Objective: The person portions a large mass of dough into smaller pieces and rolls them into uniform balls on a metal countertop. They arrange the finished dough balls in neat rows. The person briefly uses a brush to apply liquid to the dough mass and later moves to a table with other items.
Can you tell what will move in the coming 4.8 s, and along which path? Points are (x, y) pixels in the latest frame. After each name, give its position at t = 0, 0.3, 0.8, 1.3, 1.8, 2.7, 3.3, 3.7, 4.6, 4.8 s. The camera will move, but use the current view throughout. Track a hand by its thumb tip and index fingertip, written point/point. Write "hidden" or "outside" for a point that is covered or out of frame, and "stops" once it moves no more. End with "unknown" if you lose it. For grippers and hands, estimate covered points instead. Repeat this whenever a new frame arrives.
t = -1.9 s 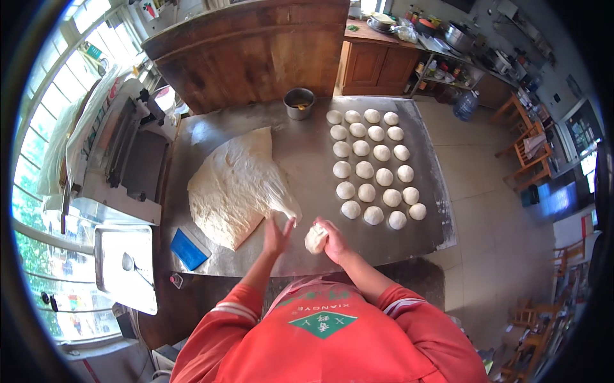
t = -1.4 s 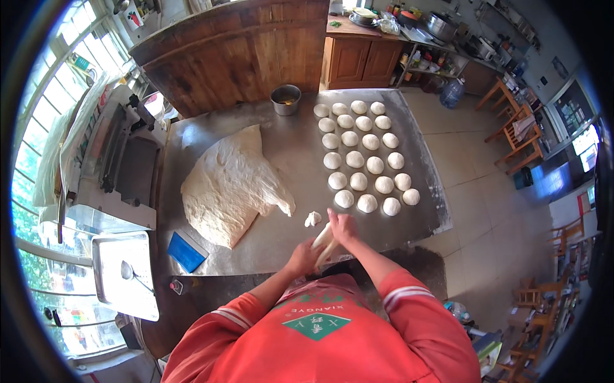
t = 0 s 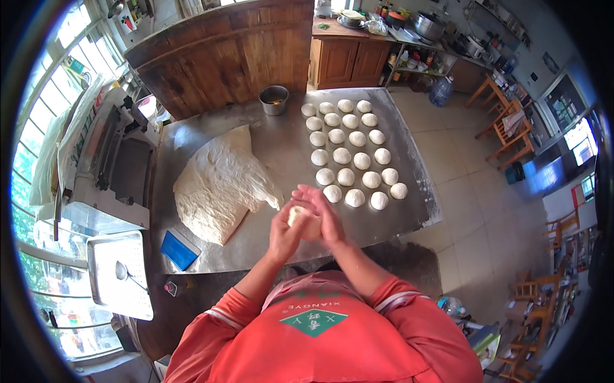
dough ball: (303, 220) (290, 218) (299, 232) (276, 225) (294, 248) (298, 173) (300, 143) stops
dough ball: hidden hidden hidden hidden hidden hidden (280, 219) (275, 249) (309, 237) (304, 236)
left hand: (295, 209)/(301, 199) (277, 218)/(278, 183) (322, 252)/(313, 203) (285, 225)/(276, 192) (303, 248)/(299, 245) (276, 209)/(254, 218) (283, 223)/(272, 214) (267, 214)/(252, 209) (313, 244)/(301, 233) (294, 230)/(290, 232)
right hand: (322, 200)/(301, 193) (302, 215)/(295, 199) (302, 193)/(296, 176) (291, 205)/(267, 218) (296, 209)/(306, 210) (290, 159)/(291, 143) (263, 208)/(265, 216) (262, 247)/(264, 248) (313, 216)/(319, 230) (311, 219)/(325, 220)

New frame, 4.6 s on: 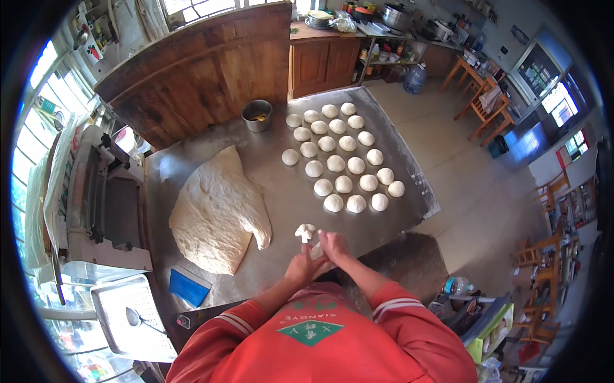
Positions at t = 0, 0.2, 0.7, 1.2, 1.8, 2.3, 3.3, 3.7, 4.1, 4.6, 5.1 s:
dough ball: (318, 252) (311, 250) (299, 252) (294, 246) (298, 250) (301, 253) (285, 266) (292, 241) (294, 210) (296, 178) (296, 178)
left hand: (324, 257)/(309, 249) (300, 246)/(296, 248) (308, 246)/(310, 254) (291, 242)/(299, 229) (260, 248)/(250, 205) (309, 268)/(294, 227) (292, 266)/(286, 263) (290, 237)/(276, 224) (273, 240)/(253, 247) (280, 244)/(268, 239) (266, 244)/(247, 235)
right hand: (318, 230)/(325, 242) (315, 233)/(329, 231) (309, 254)/(315, 247) (296, 228)/(306, 220) (273, 252)/(265, 225) (308, 200)/(290, 189) (295, 229)/(304, 224) (291, 231)/(285, 239) (284, 193)/(286, 178) (253, 235)/(257, 243) (266, 271)/(265, 269)

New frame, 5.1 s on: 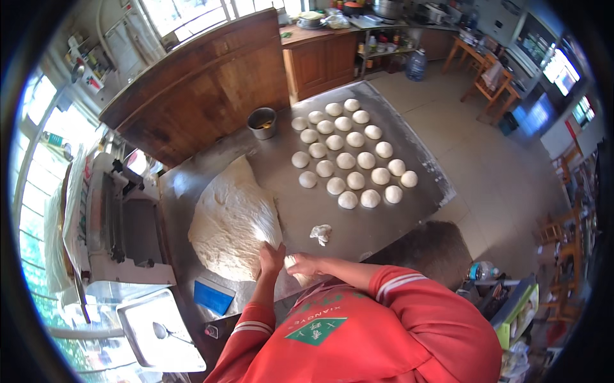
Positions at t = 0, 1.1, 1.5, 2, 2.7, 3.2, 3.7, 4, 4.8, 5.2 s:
dough ball: (300, 272) (335, 253) (320, 254) (318, 238) (298, 238) (293, 243) (309, 263) (317, 272) (316, 212) (317, 198)
left hand: (285, 248)/(267, 241) (310, 253)/(315, 256) (327, 248)/(329, 251) (312, 240)/(321, 228) (294, 256)/(290, 214) (299, 242)/(295, 227) (302, 248)/(291, 226) (322, 271)/(315, 267) (289, 249)/(282, 253) (280, 228)/(270, 236)
right hand: (287, 275)/(286, 273) (318, 278)/(324, 252) (331, 254)/(336, 250) (309, 228)/(319, 206) (301, 241)/(302, 209) (323, 206)/(303, 209) (294, 246)/(294, 241) (319, 227)/(326, 236) (307, 213)/(313, 207) (282, 223)/(289, 219)

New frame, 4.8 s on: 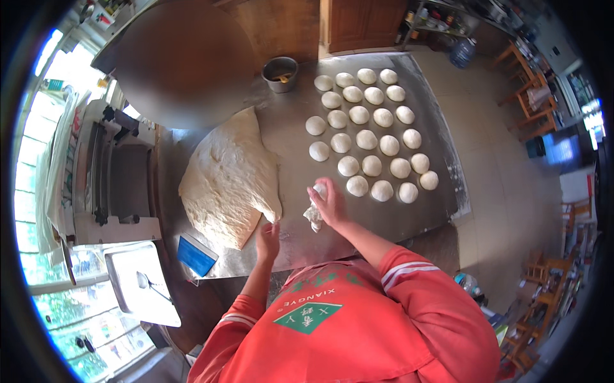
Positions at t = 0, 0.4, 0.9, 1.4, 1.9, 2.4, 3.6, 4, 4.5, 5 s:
dough ball: (319, 192) (324, 175) stops
dough ball: hidden hidden (293, 228) (303, 229) (340, 242) (339, 236) (314, 243) (299, 256) (294, 241) hidden
left hand: (282, 225)/(275, 225) (278, 196)/(266, 201) (271, 224)/(268, 223) (292, 219)/(298, 219) (333, 243)/(332, 238) (328, 231)/(333, 232) (307, 253)/(313, 217) (315, 292)/(311, 221) (304, 246)/(292, 215) (310, 254)/(306, 242)
right hand: (310, 193)/(318, 185) (281, 194)/(290, 189) (275, 221)/(278, 223) (306, 222)/(299, 215) (349, 212)/(354, 222) (335, 248)/(344, 233) (324, 232)/(321, 217) (308, 252)/(311, 217) (317, 230)/(295, 224) (291, 235)/(303, 240)

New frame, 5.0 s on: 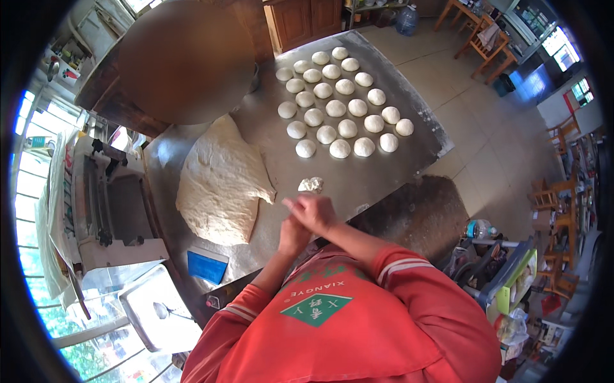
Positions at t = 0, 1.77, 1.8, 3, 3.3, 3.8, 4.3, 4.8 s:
yellow-handled brush: (251, 77) (251, 77) (251, 77) (265, 72) (291, 195) (398, 163) (326, 189) (281, 126)
left hand: (313, 219)/(307, 209) (245, 199)/(229, 191) (246, 204)/(239, 199) (296, 224)/(275, 211) (287, 227)/(269, 214) (278, 237)/(265, 222) stops
right hand: (289, 203)/(303, 207) (308, 106)/(307, 107) (304, 100)/(303, 100) (266, 72)/(266, 74) (293, 210)/(292, 207) (396, 163)/(396, 162) (326, 210)/(319, 205) (278, 126)/(278, 125)

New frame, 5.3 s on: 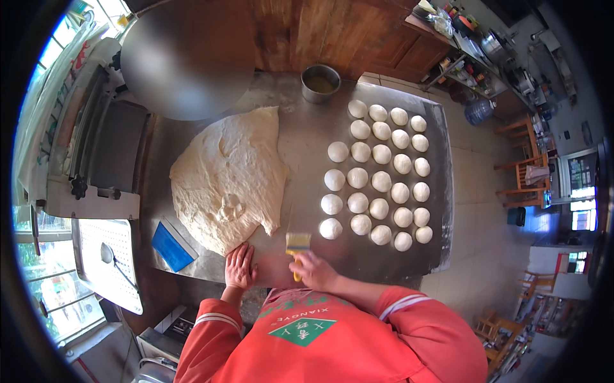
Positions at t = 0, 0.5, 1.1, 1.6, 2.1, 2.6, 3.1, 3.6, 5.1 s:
metal cup: (319, 83) (319, 83) (322, 84) (252, 139) (247, 225) (220, 249) (216, 239) (237, 231) (248, 205)
yellow-handled brush: (297, 251) (343, 105) (343, 90) (278, 133) (273, 211) (232, 231) (216, 216) (235, 207) (231, 199)
left hand: (255, 267)/(251, 248) (255, 268)/(251, 248) (259, 268)/(254, 249) (258, 268)/(253, 253) (228, 227)/(229, 216) (207, 255)/(201, 233) (205, 253)/(196, 232) (222, 242)/(215, 219) (228, 198)/(220, 192)
right hand: (299, 266)/(294, 260) (361, 104)/(358, 104) (331, 90)/(330, 91) (278, 143)/(278, 142) (278, 229)/(277, 219) (267, 223)/(276, 198) (279, 239)/(279, 222) (262, 201)/(259, 197) (272, 228)/(273, 221)

